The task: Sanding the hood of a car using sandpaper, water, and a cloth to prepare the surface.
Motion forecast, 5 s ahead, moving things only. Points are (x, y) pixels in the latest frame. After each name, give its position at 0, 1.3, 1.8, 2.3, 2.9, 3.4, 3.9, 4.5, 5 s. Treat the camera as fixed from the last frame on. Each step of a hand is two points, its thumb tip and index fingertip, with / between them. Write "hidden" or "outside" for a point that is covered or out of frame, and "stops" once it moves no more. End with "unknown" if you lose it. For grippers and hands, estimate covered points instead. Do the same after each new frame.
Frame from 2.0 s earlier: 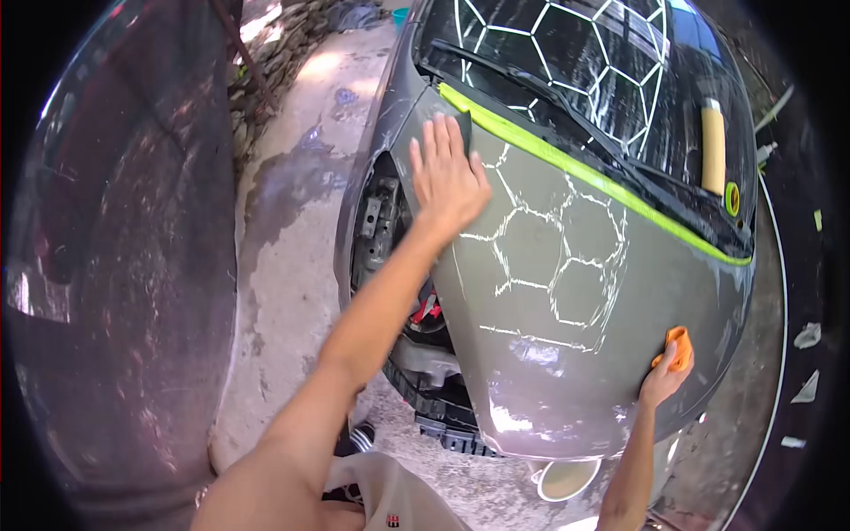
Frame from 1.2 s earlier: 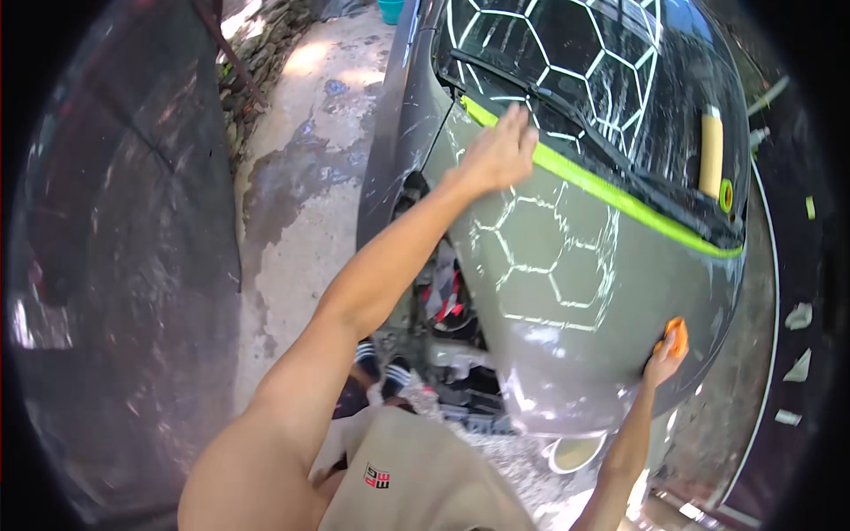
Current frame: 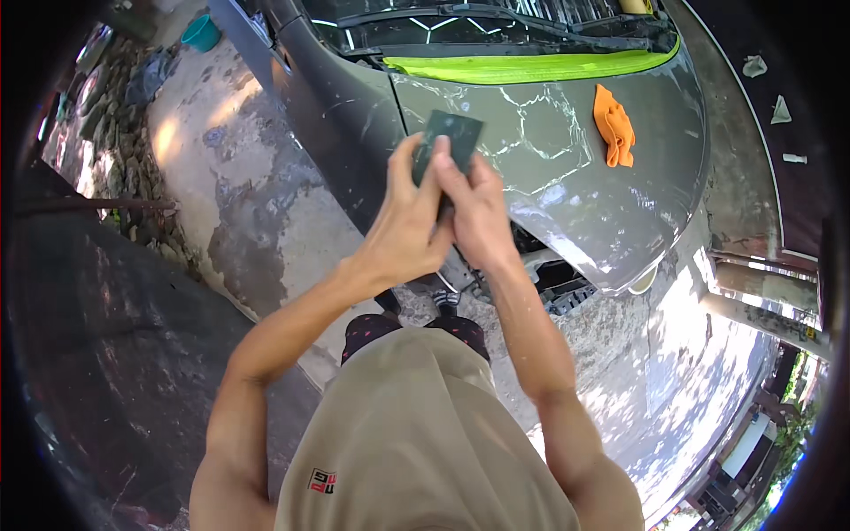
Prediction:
dark green sandpaper pad: (449, 146) (492, 111) (518, 101) hidden hidden hidden hidden (430, 117) (458, 127)
orange cloth: (614, 127) (502, 31) (538, 47) (527, 49) (522, 37) (492, 41) (484, 50) (499, 48) (510, 38)
left hand: (452, 215)/(449, 141) (541, 1)/(553, 33) (567, 60)/(572, 43) (570, 55)/(586, 59) (568, 16)/(597, 33) (544, 66)/(552, 78) (540, 72)/(553, 94) (558, 43)/(580, 68) (566, 36)/(586, 57)
right hand: (441, 154)/(431, 146) (487, 125)/(505, 106) (487, 119)/(515, 105) (527, 113)/(550, 103) (534, 115)/(556, 107) (501, 128)/(527, 118) (472, 126)/(503, 113) (410, 117)/(438, 102) (437, 132)/(464, 114)

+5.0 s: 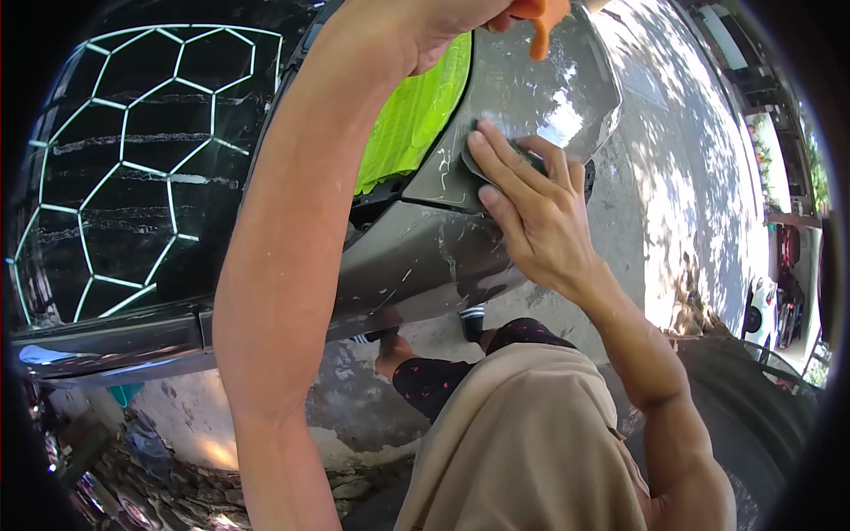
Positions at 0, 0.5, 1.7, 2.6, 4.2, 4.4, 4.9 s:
dark green sandpaper pad: (494, 159) hidden hidden (545, 95) (525, 68) (535, 55) (411, 117)
orange cloth: (539, 16) (514, 3) outside (550, 28) hidden hidden hidden
left hand: outside outside outside (566, 6)/outside (234, 207)/(191, 219) (231, 202)/(184, 216) (233, 212)/(184, 235)
right hand: (488, 188)/(474, 141) (484, 87)/(481, 49) (490, 49)/(480, 17) (527, 134)/(538, 102) (528, 52)/(515, 39) (530, 42)/(514, 36) (412, 159)/(400, 103)

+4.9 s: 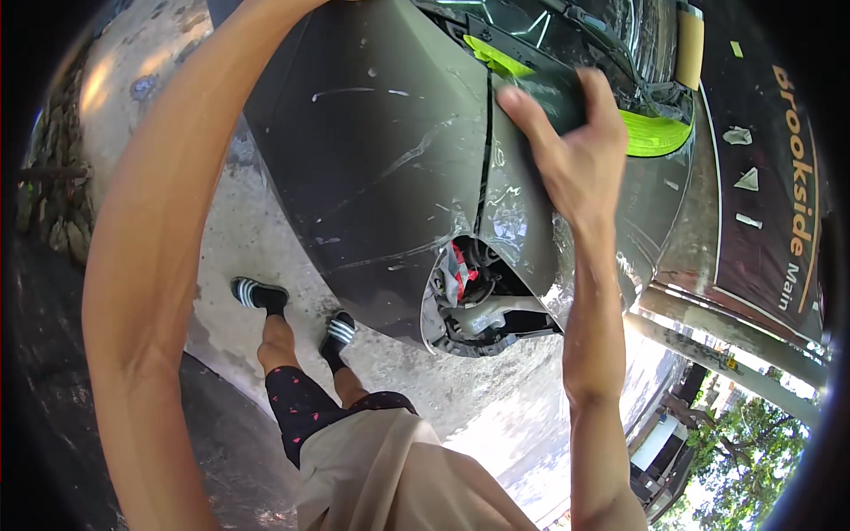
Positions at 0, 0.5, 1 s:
dark green sandpaper pad: (552, 104) (552, 104) (549, 131)
right hand: (517, 107)/(556, 98) (504, 98)/(564, 115) (505, 95)/(569, 110)

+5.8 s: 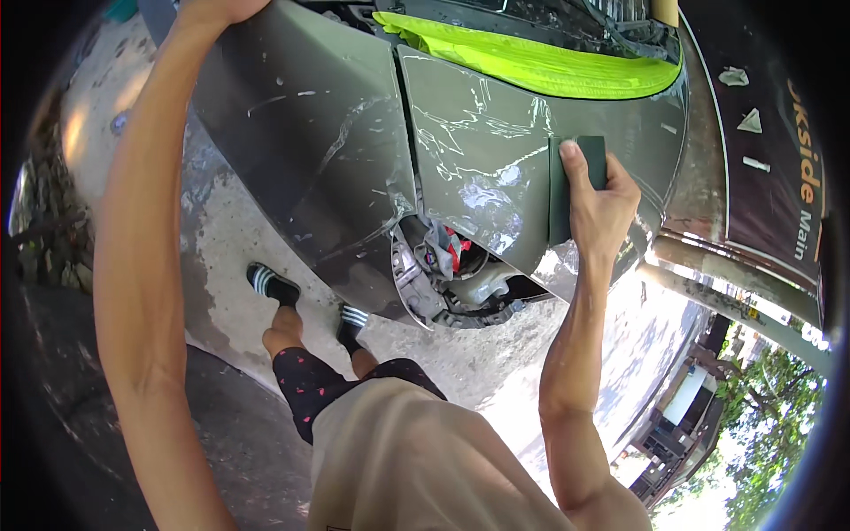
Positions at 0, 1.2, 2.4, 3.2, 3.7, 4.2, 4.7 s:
dark green sandpaper pad: (578, 173) (484, 76) (480, 117) (542, 184) (534, 105) (553, 118) (555, 120)
right hand: (541, 128)/(546, 131) (441, 63)/(482, 77) (410, 80)/(472, 99) (513, 156)/(533, 173) (502, 81)/(539, 105) (509, 79)/(533, 103) (520, 76)/(524, 103)

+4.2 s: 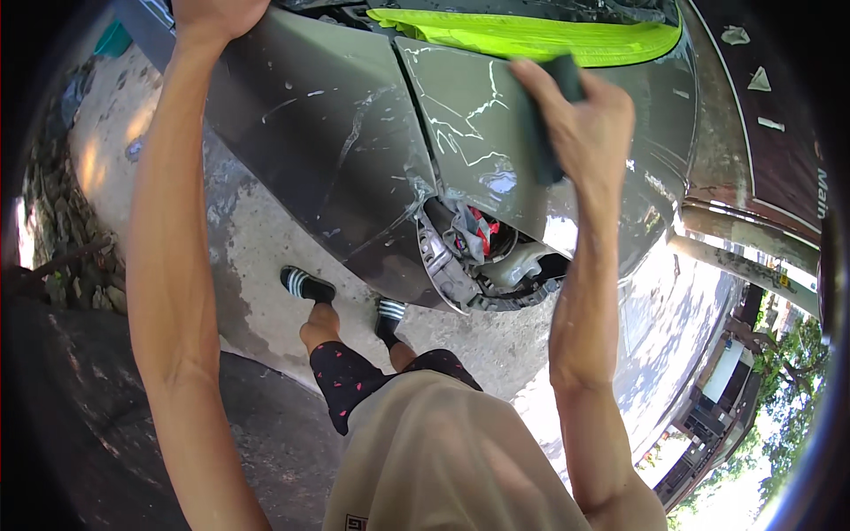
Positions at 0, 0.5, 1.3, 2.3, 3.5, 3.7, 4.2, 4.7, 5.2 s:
dark green sandpaper pad: (555, 90) (557, 92) (608, 170) (649, 149) (667, 174) (661, 152) (578, 187) (593, 99) (517, 131)
orange cloth: hidden hidden hidden (562, 22) (548, 24) (548, 24) (587, 28) outside (302, 5)
left hand: outside outside outside (562, 26)/(564, 5) (643, 158)/(631, 152) (625, 150)/(606, 138) (598, 38)/(596, 18) outside outside
right hand: (504, 57)/(534, 78) (513, 52)/(525, 79) (588, 132)/(593, 147) (656, 164)/(658, 121) (696, 215)/(649, 171) (678, 171)/(640, 153) (576, 217)/(589, 158) (575, 117)/(596, 71) (576, 140)/(591, 86)

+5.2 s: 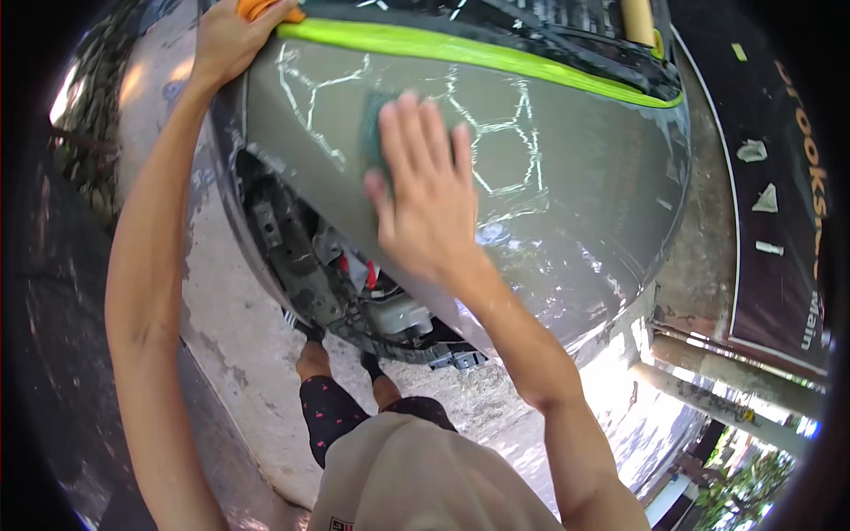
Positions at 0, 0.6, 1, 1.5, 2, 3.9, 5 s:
dark green sandpaper pad: (385, 135) (346, 147) (365, 201) (339, 159) (378, 112) (288, 118) (272, 121)
orange cloth: (266, 9) hidden hidden hidden (409, 8) outside outside
left hand: (289, 7)/outside outside outside outside (422, 28)/(415, 2) outside outside
right hand: (453, 156)/(488, 105) (386, 199)/(350, 140) (356, 251)/(370, 183) (304, 206)/(346, 134) (361, 137)/(397, 94) (264, 108)/(314, 64) (257, 147)/(285, 92)

